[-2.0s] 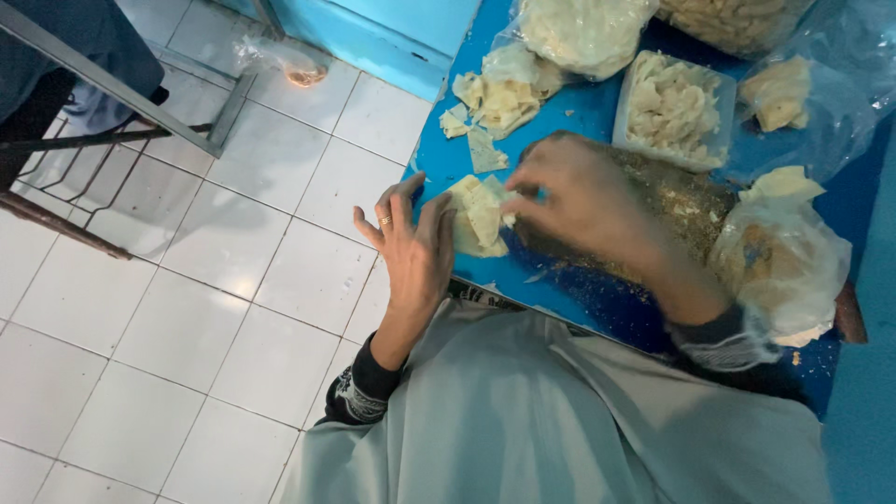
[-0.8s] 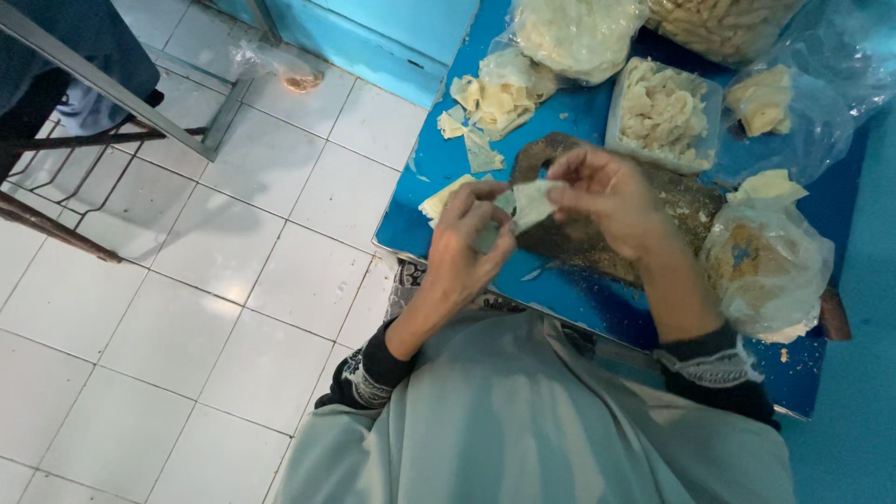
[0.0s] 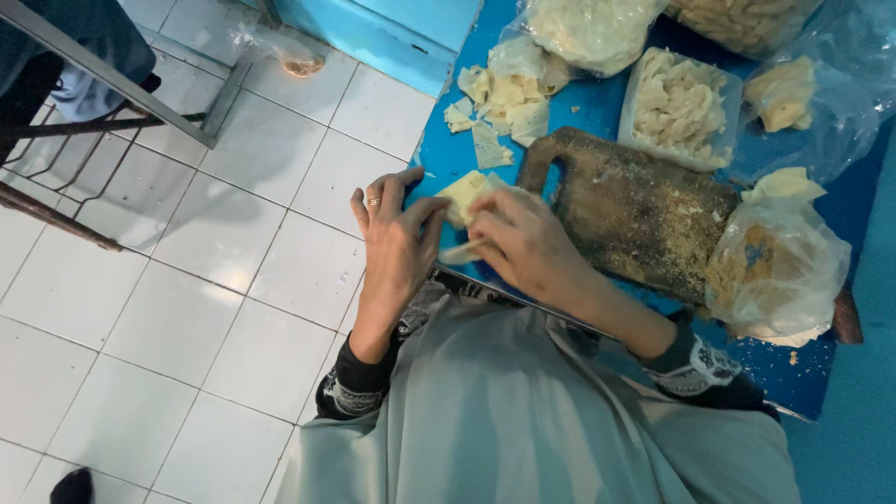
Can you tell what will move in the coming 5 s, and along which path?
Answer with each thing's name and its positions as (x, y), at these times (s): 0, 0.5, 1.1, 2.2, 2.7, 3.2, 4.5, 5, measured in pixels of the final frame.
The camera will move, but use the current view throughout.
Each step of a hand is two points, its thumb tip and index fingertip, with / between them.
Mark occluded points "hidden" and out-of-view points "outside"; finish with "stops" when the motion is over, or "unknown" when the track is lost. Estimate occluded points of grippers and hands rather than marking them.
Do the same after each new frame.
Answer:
thin triangular pastry wrapper: (463, 249) (642, 223) (572, 218) (573, 214) (580, 212) (588, 225) stops
thin triangular pastry wrapper: hidden (643, 222) (582, 217) (584, 213) (591, 207) (603, 213) (605, 213) (599, 218)
left hand: (440, 216)/(443, 205) (491, 218)/(481, 187) (555, 224)/(562, 239) (549, 243)/(549, 236) (560, 235)/(561, 222) (568, 240)/(572, 195) (572, 257)/(584, 228) (570, 262)/(582, 236)
right hand: (478, 248)/(481, 233) (653, 227)/(657, 205) (580, 241)/(591, 229) (598, 240)/(612, 200) (588, 225)/(615, 178) (586, 244)/(607, 184) (636, 160)/(657, 143) (647, 221)/(589, 192)

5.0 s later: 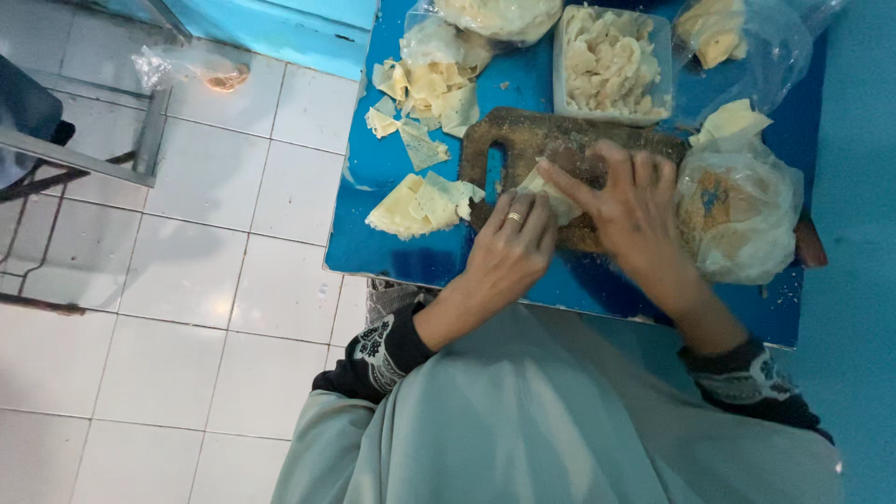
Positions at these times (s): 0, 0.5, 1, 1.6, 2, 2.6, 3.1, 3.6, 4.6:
thin triangular pastry wrapper: (552, 193) (537, 189) (531, 189) (533, 192) (537, 185) (539, 194) (538, 189) (542, 190) (538, 178)
left hand: (538, 236)/(544, 208) (524, 235)/(533, 203) (513, 226)/(524, 201) (494, 214)/(500, 190) (504, 207)/(500, 201) (507, 214)/(500, 201) (520, 217)/(526, 198) (513, 214)/(531, 184) (521, 205)/(518, 188)
right hand: (605, 179)/(542, 162) (629, 231)/(590, 191) (676, 215)/(696, 158) (648, 203)/(682, 163) (540, 210)/(532, 179) (559, 221)/(573, 202) (556, 214)/(573, 188) (559, 208)/(573, 190) (543, 204)/(547, 189)

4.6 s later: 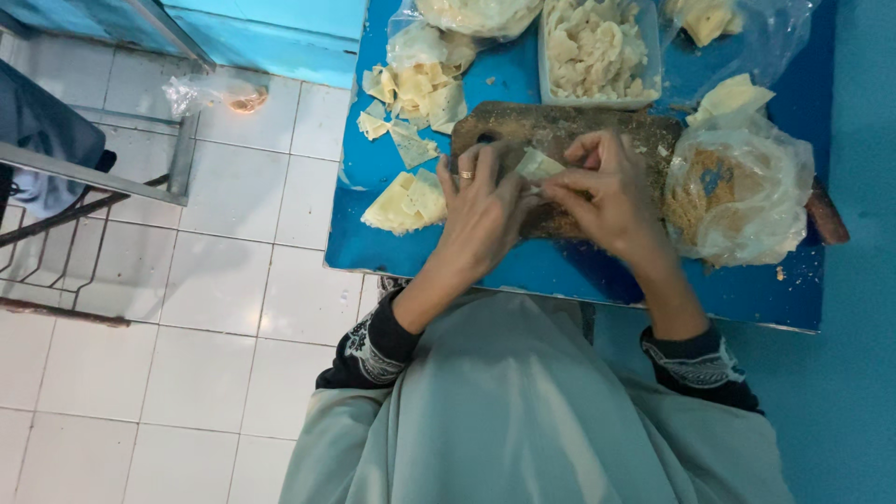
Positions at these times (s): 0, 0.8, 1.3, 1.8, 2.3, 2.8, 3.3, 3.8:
thin triangular pastry wrapper: (539, 171) (541, 167) (542, 168) (544, 165) (540, 156) (544, 158) (541, 152) (549, 156)
left hand: (524, 199)/(520, 182) (528, 190)/(524, 177) (528, 187)/(525, 176) (530, 180)/(527, 170) (523, 176)/(526, 159) (522, 174)/(525, 164) (525, 168)/(526, 148) (518, 177)/(514, 170)
right hand: (547, 196)/(550, 182) (547, 191)/(554, 183) (544, 190)/(554, 180) (543, 185)/(555, 176) (548, 164)/(562, 160) (550, 174)/(563, 170) (547, 166)/(560, 162) (554, 126)/(579, 113)

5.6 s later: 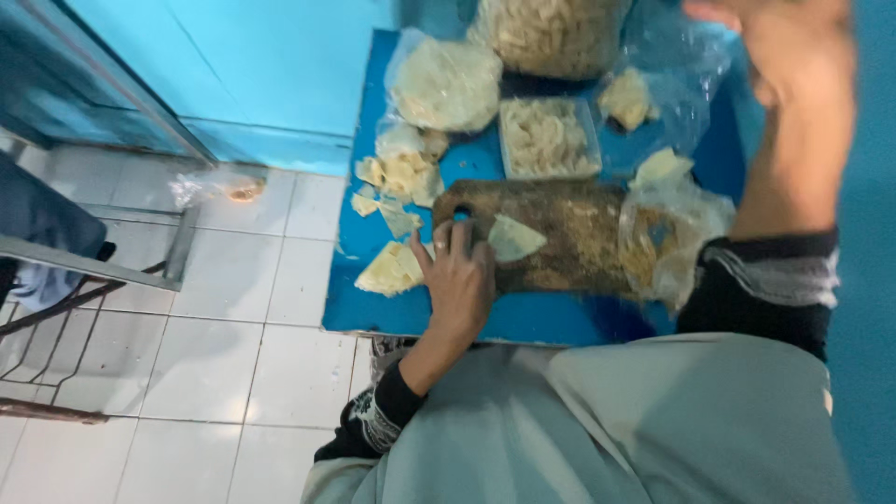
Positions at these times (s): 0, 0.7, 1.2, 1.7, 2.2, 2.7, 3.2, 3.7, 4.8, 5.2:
left hand: (484, 249)/(479, 252) (469, 259)/(474, 239) (475, 258)/(480, 237) (479, 253)/(481, 231) (494, 249)/(500, 226) (502, 248)/(496, 242) (493, 267)/(494, 255) (494, 241)/(485, 227) (486, 241)/(488, 225) (490, 235)/(491, 221)
right hand: outside (650, 263)/(650, 241) (663, 232)/(682, 227) (513, 249)/(508, 230) (532, 241)/(542, 233) (532, 247)/(528, 235) (525, 258)/(521, 240) (514, 244)/(527, 239) (520, 236)/(529, 233) (518, 233)/(522, 224)

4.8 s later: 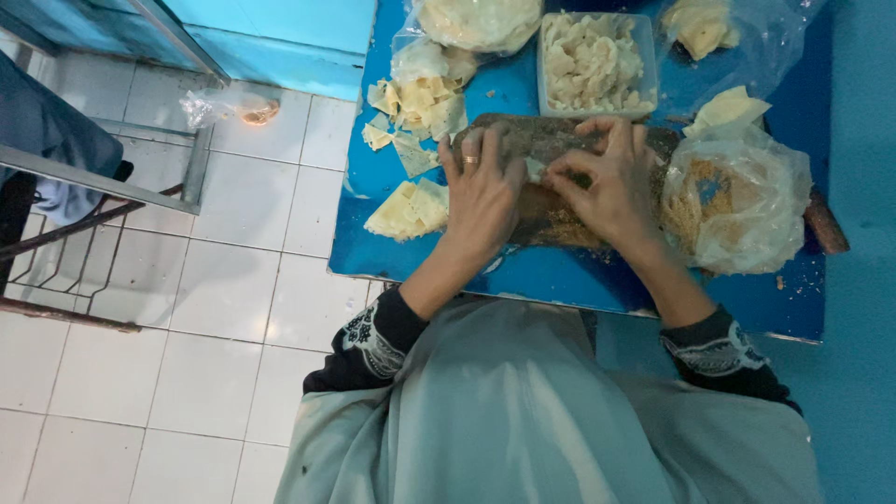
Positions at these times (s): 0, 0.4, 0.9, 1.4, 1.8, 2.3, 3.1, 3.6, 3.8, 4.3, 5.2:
thin triangular pastry wrapper: (535, 171) (533, 168) (533, 156) (554, 118) (531, 168) (531, 220) (527, 211) (511, 193) (514, 199) (534, 215) (528, 225)
left hand: (509, 184)/(513, 166) (514, 178)/(517, 162) (469, 156)/(458, 127) (433, 193)/(414, 173) (443, 194)/(426, 169) (526, 232)/(521, 209) (505, 221)/(503, 207) (495, 209)/(495, 188) (500, 212)/(499, 192) (520, 223)/(513, 197) (513, 248)/(522, 226)
right hand: (546, 181)/(558, 178) (545, 177)/(551, 167) (534, 133)/(554, 127) (571, 125)/(570, 111) (558, 163)/(543, 156) (551, 220)/(536, 211) (539, 234)/(530, 182) (615, 123)/(627, 114) (614, 122)/(624, 109) (533, 227)/(534, 195) (533, 204)/(538, 179)

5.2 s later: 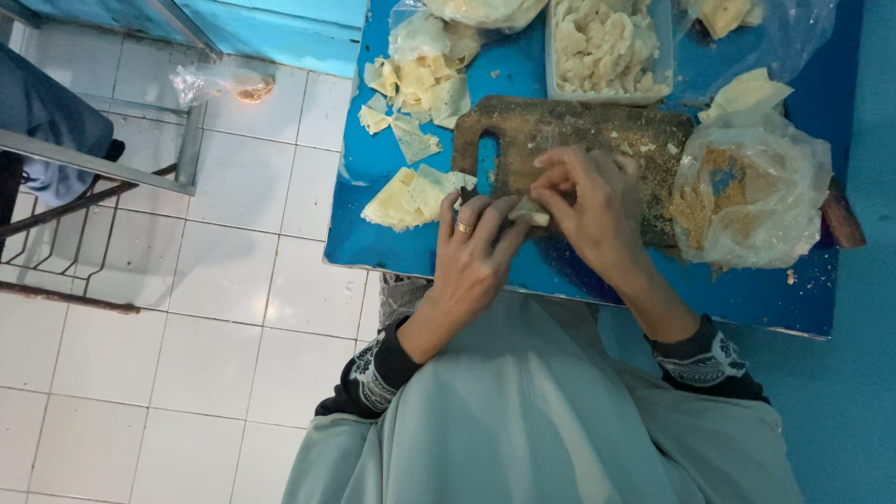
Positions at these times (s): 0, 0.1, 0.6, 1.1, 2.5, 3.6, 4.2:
thin triangular pastry wrapper: (531, 213) (529, 212) (532, 212) (531, 214) (531, 186) hidden hidden
ragged whitish wrapper piece: (448, 185) (448, 185) (448, 185) (448, 185) (448, 185) (448, 185) (480, 150)
left hand: (515, 235)/(525, 214) (513, 237)/(524, 215) (513, 248)/(522, 218) (513, 242)/(527, 218) (478, 191)/(479, 159) (400, 198)/(391, 186) (407, 198)/(398, 189)
right hand: (536, 191)/(543, 164) (545, 184)/(549, 164) (575, 201)/(561, 186) (541, 225)/(550, 221) (541, 169)/(561, 164) (558, 6)/outside (501, 139)/(490, 120)

